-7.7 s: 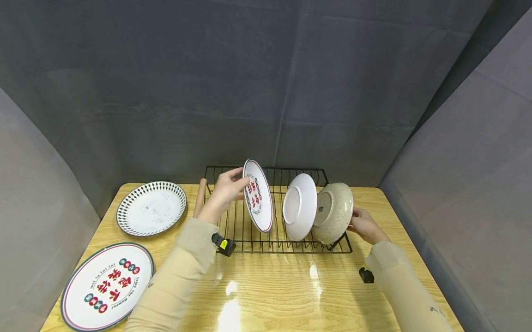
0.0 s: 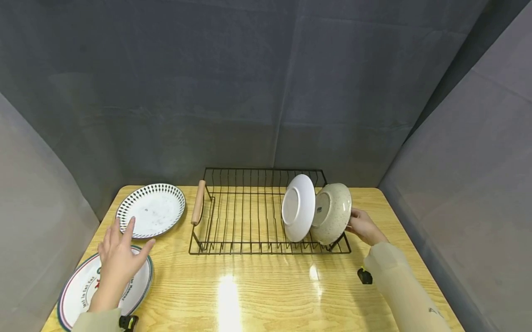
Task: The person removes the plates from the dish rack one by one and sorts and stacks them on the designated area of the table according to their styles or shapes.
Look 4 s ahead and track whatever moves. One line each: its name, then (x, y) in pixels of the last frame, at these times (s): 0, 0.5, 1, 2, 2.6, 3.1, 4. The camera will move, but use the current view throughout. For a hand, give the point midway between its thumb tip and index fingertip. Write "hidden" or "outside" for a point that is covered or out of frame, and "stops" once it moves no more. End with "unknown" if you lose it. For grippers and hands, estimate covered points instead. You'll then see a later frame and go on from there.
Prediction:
left hand: (155, 227) (205, 194) (254, 188) (313, 200) (320, 204) (317, 204) (303, 196)

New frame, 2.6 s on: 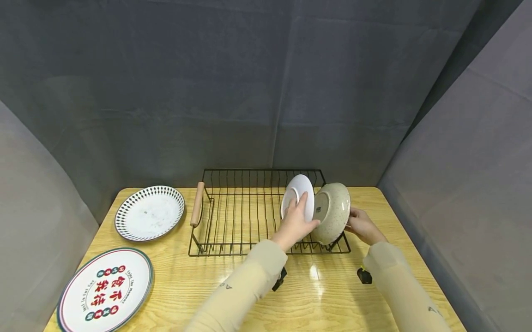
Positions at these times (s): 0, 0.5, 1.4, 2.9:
white plate with orange sunburst: (298, 207) (298, 206) (290, 205) (274, 197)
left hand: (319, 204) (316, 204) (302, 196) (271, 176)

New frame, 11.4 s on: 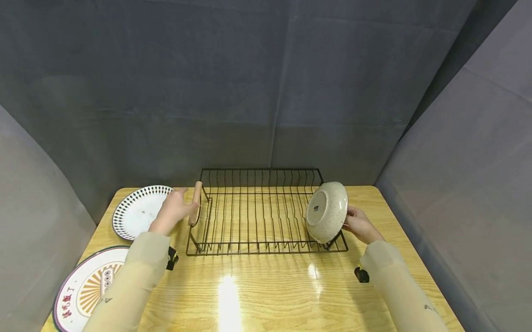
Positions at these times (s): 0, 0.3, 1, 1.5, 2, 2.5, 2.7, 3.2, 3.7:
left hand: (201, 194) (206, 200) (209, 208) stops
right hand: (342, 210) (342, 212) (340, 211) (347, 201) (358, 184) (343, 198) (340, 200) stops

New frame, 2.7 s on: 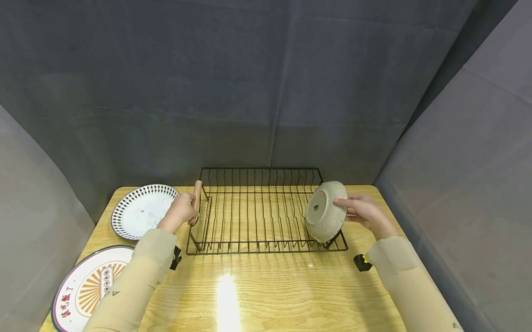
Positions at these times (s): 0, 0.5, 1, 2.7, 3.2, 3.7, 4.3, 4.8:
beige speckled deep plate: (327, 212) (327, 212) (327, 212) (345, 189) (370, 181) (376, 196) (372, 209) (375, 219)
right hand: (340, 199) (339, 201) (339, 200) (365, 181) (385, 178) (384, 197) (380, 218) (376, 230)

